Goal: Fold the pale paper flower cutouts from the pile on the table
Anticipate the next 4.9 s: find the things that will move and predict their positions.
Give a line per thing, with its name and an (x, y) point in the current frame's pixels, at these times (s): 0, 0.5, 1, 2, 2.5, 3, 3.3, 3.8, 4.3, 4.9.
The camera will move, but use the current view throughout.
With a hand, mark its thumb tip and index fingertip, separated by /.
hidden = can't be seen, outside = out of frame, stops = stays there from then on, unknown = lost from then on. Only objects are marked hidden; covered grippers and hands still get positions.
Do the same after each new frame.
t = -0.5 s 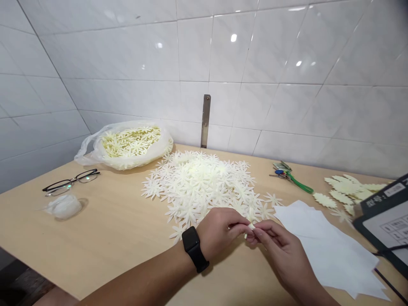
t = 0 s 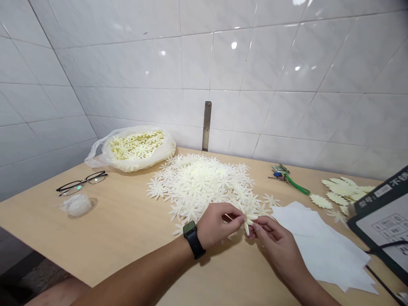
stack of pale paper flower cutouts: (248, 221) (248, 226) (246, 226) (249, 216) (248, 225) (250, 223) (246, 216) (252, 224) (251, 223) (254, 230)
left hand: (243, 219)/(247, 224) (242, 225)/(246, 228) (242, 228)/(244, 230) (248, 223)/(242, 199) (247, 222)/(249, 224) (253, 227)/(251, 223) (229, 198)/(228, 201) (250, 222)/(255, 220) (220, 189)/(218, 187) (253, 227)/(255, 229)
right hand: (251, 223)/(250, 229) (247, 227)/(243, 229) (246, 227)/(244, 229) (252, 220)/(252, 231) (251, 225)/(251, 236) (250, 223)/(249, 230) (252, 223)/(252, 233) (252, 225)/(253, 234) (254, 225)/(255, 236) (254, 226)/(257, 240)

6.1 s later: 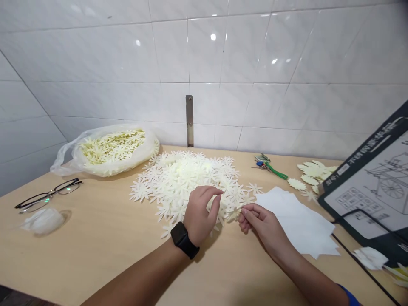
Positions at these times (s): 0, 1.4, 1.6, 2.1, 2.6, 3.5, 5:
stack of pale paper flower cutouts: (237, 209) (238, 229) (238, 226) (232, 214) (234, 217) (237, 215) (237, 212)
left hand: (219, 197)/(225, 195) (238, 225)/(239, 227) (237, 222)/(239, 225) (231, 205)/(229, 209) (233, 215)/(230, 216) (209, 187)/(203, 182) (214, 193)/(217, 190)
right hand: (241, 207)/(241, 216) (240, 227)/(239, 237) (242, 226)/(240, 235) (240, 219)/(239, 227) (240, 221)/(237, 228) (240, 215)/(239, 227) (239, 214)/(239, 224)

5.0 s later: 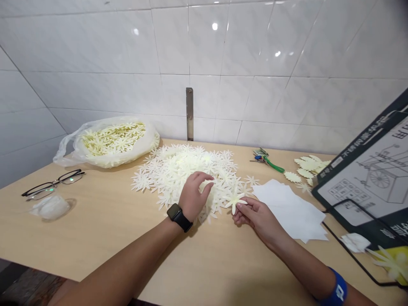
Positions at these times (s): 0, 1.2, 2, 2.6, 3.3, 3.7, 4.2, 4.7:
stack of pale paper flower cutouts: (235, 201) (234, 202) (236, 206) (231, 201) (233, 201) (233, 202) (231, 214) (233, 212)
single pale paper flower cutout: hidden hidden hidden hidden (205, 182) (210, 185) (225, 198) (227, 202)
left hand: (212, 184)/(216, 181) (203, 177)/(200, 172) (234, 206)/(236, 207) (222, 190)/(219, 194) (209, 183)/(207, 177) (212, 180)/(210, 181) (228, 202)/(224, 195) (230, 204)/(225, 200)
right hand: (236, 202)/(236, 212) (236, 204)/(236, 212) (235, 204)/(236, 216) (235, 206)/(234, 213) (236, 203)/(236, 214) (235, 203)/(236, 215) (240, 213)/(233, 216) (237, 214)/(233, 216)

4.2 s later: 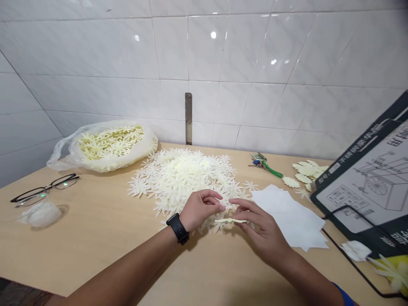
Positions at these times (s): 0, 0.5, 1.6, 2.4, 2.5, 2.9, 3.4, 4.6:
stack of pale paper flower cutouts: (230, 221) (232, 219) (226, 227) (227, 222) (228, 225) (234, 205) (235, 213) (234, 213)
single pale paper flower cutout: (224, 205) (226, 208) (222, 201) (217, 202) (212, 197) hidden hidden hidden
left hand: (227, 208)/(222, 201) (230, 211)/(224, 206) (224, 206)/(224, 200) (224, 198)/(219, 195) (219, 193)/(214, 191) (212, 188)/(215, 189) (233, 213)/(237, 213) (230, 208)/(234, 210)
right hand: (239, 220)/(232, 224) (236, 222)/(233, 223) (235, 228)/(227, 229) (233, 225)/(229, 229) (234, 225)/(231, 230) (237, 208)/(236, 214) (235, 212)/(239, 222) (235, 213)/(238, 224)

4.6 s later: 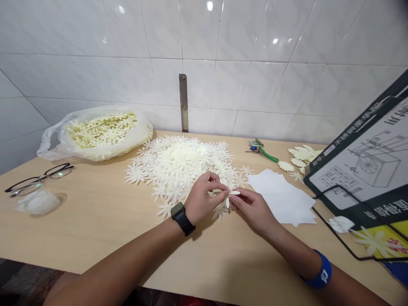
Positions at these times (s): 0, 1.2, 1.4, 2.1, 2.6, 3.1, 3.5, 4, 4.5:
left hand: (226, 191)/(230, 192) (219, 182)/(222, 183) (232, 194)/(233, 198) (198, 170)/(197, 169) (228, 193)/(229, 186) (225, 188)/(227, 192) (204, 169)/(202, 168) (207, 174)/(205, 166) (226, 188)/(228, 190)

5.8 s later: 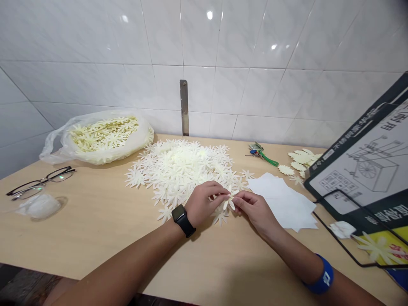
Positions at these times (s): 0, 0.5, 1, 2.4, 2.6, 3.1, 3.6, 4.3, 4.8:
left hand: (229, 196)/(232, 197) (210, 181)/(209, 181) (206, 180)/(206, 171) (221, 187)/(220, 189) (223, 190)/(221, 193) (225, 198)/(224, 200) (221, 189)/(224, 196) (228, 193)/(225, 199) (210, 182)/(216, 181)
right hand: (231, 197)/(234, 206) (234, 195)/(235, 205) (231, 196)/(233, 204) (232, 196)/(230, 201) (231, 197)/(229, 202) (229, 201)/(225, 205) (231, 198)/(230, 207) (230, 199)/(231, 210) (231, 196)/(233, 207)

